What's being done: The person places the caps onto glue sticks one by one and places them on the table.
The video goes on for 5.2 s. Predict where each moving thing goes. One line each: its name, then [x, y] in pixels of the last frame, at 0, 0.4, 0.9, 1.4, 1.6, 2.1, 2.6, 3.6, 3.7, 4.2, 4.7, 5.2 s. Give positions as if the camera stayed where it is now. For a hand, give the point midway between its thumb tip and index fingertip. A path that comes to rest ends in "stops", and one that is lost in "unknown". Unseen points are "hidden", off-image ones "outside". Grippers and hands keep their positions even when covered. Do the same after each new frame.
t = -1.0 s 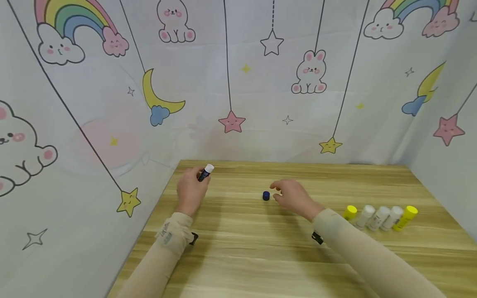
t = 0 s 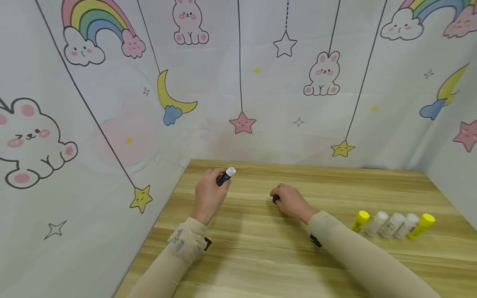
dark blue glue stick: [226, 176] [228, 178] [229, 179] [233, 179] [235, 179] [239, 179] [243, 179] [255, 183] [256, 183] [260, 185] [263, 188] [266, 191]
dark blue cap: [276, 199] [277, 200] [280, 197] [284, 196] [287, 195] [292, 192] [296, 191] [293, 190] [293, 190] [292, 190] [289, 190] [287, 189]
left hand: [226, 175] [228, 177] [230, 178] [233, 178] [235, 178] [239, 178] [243, 178] [254, 182] [255, 182] [259, 184] [262, 188] [264, 191]
right hand: [268, 197] [269, 198] [273, 195] [277, 195] [280, 194] [285, 192] [289, 191] [288, 190] [287, 190] [285, 189] [283, 189] [281, 188]

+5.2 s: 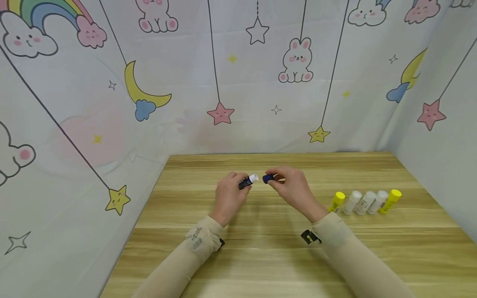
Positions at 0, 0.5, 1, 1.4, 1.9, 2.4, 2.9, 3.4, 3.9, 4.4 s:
dark blue glue stick: [247, 181] [249, 184] [250, 186] [250, 186] [249, 187] [249, 188] [249, 190] [251, 189] [252, 184] [261, 181]
dark blue cap: [268, 178] [265, 179] [263, 179] [262, 180] [260, 182] [260, 183] [259, 185] [258, 184] [258, 179] [267, 176]
left hand: [246, 182] [247, 184] [248, 185] [249, 186] [247, 186] [247, 188] [249, 189] [251, 190] [250, 185] [254, 179]
right hand: [262, 177] [259, 178] [258, 178] [257, 179] [255, 180] [255, 182] [254, 184] [254, 182] [253, 178] [258, 176]

